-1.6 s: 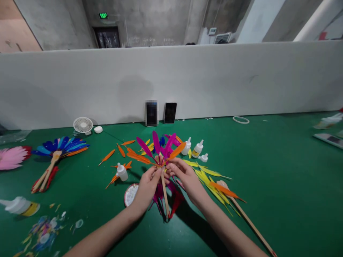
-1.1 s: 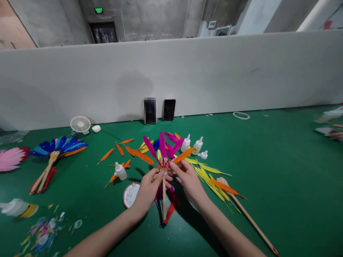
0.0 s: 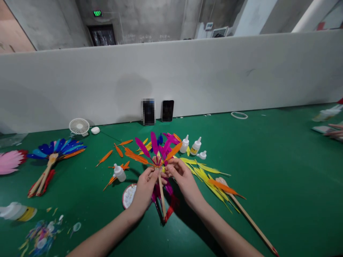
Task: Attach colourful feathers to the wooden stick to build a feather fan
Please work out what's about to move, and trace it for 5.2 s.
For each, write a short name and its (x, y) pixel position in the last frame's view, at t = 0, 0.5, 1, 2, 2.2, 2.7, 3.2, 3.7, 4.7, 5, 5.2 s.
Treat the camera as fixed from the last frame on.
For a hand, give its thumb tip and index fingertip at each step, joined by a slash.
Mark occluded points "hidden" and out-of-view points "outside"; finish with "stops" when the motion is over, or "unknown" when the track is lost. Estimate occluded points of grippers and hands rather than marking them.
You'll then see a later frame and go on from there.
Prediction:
feather fan on wooden stick: (159, 168) (155, 164) (156, 163) (165, 173) (165, 173) (158, 166) (161, 168) (161, 169) (140, 188) (135, 177) (134, 179)
left hand: (163, 168)/(163, 174) (159, 166)/(159, 169) (161, 167)/(161, 170) (170, 178)/(165, 185) (170, 178)/(165, 185) (165, 174)/(158, 177) (170, 178)/(161, 181) (169, 179)/(160, 183) (141, 193)/(148, 201) (141, 181)/(143, 184) (140, 182)/(142, 185)
right hand: (167, 164)/(168, 164) (165, 167)/(166, 173) (153, 185)/(159, 189) (169, 165)/(171, 168) (169, 165)/(171, 168) (160, 176)/(160, 172) (163, 172)/(162, 172) (162, 173)/(164, 176) (159, 180)/(156, 171) (159, 188)/(156, 173) (162, 177)/(156, 173)

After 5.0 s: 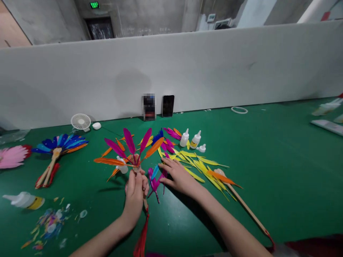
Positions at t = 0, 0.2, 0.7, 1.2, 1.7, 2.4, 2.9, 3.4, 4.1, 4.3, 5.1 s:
feather fan on wooden stick: (137, 168) (136, 170) (141, 170) (135, 170) (136, 171) (138, 171) (143, 172) (142, 173) (141, 174) (141, 174) (148, 175)
light blue feather: (155, 172) (155, 171) (155, 174) (171, 154) (157, 175) (169, 161) (170, 160) (170, 158) (172, 156) (176, 154) (185, 149)
right hand: (159, 179)/(157, 165) (162, 169)/(157, 165) (161, 172)/(158, 176) (172, 157)/(170, 156) (159, 173)/(157, 173) (157, 170)/(158, 172) (160, 165)/(165, 166) (162, 162)/(165, 164) (164, 161)/(167, 164) (168, 157)/(170, 161) (177, 151)/(176, 151)

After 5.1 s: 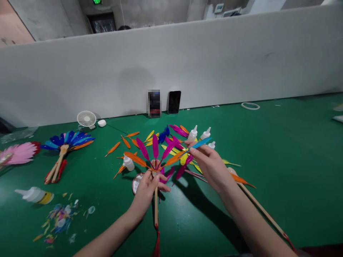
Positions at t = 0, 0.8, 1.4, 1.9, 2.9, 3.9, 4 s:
feather fan on wooden stick: (156, 171) (155, 172) (156, 174) (155, 174) (157, 180) stops
light blue feather: (201, 143) (171, 146) (170, 147) (168, 148) (172, 152) (169, 154) (169, 155)
left hand: (162, 172)/(162, 175) (163, 172)/(162, 178) (164, 173)/(163, 180) (164, 174)/(162, 182) (162, 176)/(160, 182) (163, 176)/(160, 178) (163, 177)/(160, 179)
right hand: (187, 147)/(186, 146) (163, 153)/(166, 157) (163, 155)/(167, 159) (163, 155)/(168, 150) (166, 157)/(173, 160) (165, 153)/(178, 158) (165, 155)/(178, 159)

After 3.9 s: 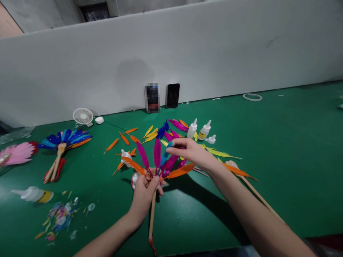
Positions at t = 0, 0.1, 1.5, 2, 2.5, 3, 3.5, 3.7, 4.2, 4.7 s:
feather fan on wooden stick: (155, 178) (155, 179) (157, 181) (162, 179) stops
left hand: (162, 174)/(159, 176) (161, 175)/(158, 177) (163, 176)/(158, 176) (170, 182)/(163, 177) (172, 181)/(167, 176) stops
right hand: (163, 150)/(177, 154) (163, 152)/(176, 156) (162, 159)/(166, 160) (165, 157)/(171, 158) (165, 159)/(174, 160) (166, 157)/(171, 159) stops

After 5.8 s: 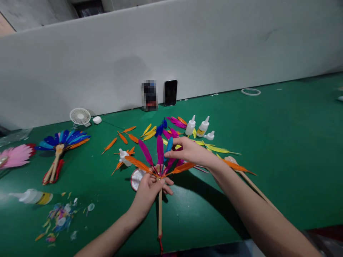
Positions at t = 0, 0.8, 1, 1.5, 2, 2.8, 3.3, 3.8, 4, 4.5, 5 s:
feather fan on wooden stick: (160, 177) (160, 178) (160, 178) (160, 178) (159, 178) (159, 176) (161, 179) (156, 174) (152, 174) (153, 174) (184, 140)
light blue feather: (169, 146) (168, 147) (168, 147) (168, 147) (168, 147) (164, 145) (169, 148) (159, 143) (154, 142) (154, 142) (194, 110)
left hand: (168, 177)/(163, 175) (166, 177)/(162, 177) (166, 177)/(162, 176) (167, 176)/(162, 176) (168, 176)/(163, 176) (167, 174)/(164, 175) (170, 178)/(165, 175) (164, 172)/(161, 174) (160, 172)/(157, 171) (161, 172)/(159, 173) (159, 163)/(158, 157)
right hand: (163, 155)/(169, 156) (163, 155)/(164, 156) (163, 155)/(164, 156) (162, 155)/(164, 156) (162, 154)/(166, 155) (163, 148)/(169, 150) (163, 150)/(174, 152) (181, 123)/(181, 127) (178, 140)/(182, 138) (153, 191)/(156, 188) (182, 146)/(180, 151)

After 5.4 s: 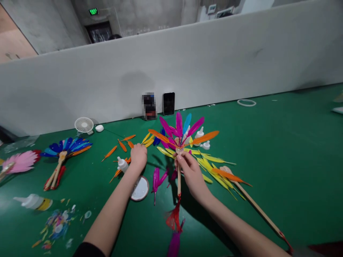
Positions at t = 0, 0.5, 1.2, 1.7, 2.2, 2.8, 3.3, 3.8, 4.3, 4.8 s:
feather fan on wooden stick: (180, 149) (179, 149) (184, 147) (183, 147) (185, 147) (184, 147) (187, 146) (181, 150) stops
light blue feather: (187, 124) (186, 123) (196, 125) (190, 122) (194, 122) (191, 121) (196, 122) (187, 124) stops
yellow feather: (149, 143) (150, 147) (148, 139) (160, 146) (146, 144) (154, 147) (154, 147) (154, 147) (154, 147) hidden
yellow feather: (146, 138) (146, 138) (146, 138) (146, 138) (146, 138) (150, 139) (147, 134) (157, 147) (157, 148) (155, 145)
magenta feather: (174, 243) (173, 242) (172, 229) stops
left hand: (142, 150)/(144, 149) (145, 154)/(144, 152) (157, 149)/(157, 151) (174, 157)/(172, 158) (148, 154)/(148, 155) (142, 143)/(144, 142) (156, 142)/(156, 145) (172, 157)/(170, 156) (170, 154)/(166, 155) (164, 149)/(161, 151)
right hand: (176, 154)/(176, 160) (176, 154)/(176, 159) (178, 151)/(179, 156) (173, 154)/(175, 157) (178, 152)/(179, 154) (177, 151)/(177, 154) (178, 151)/(179, 152) (171, 156)/(173, 158) stops

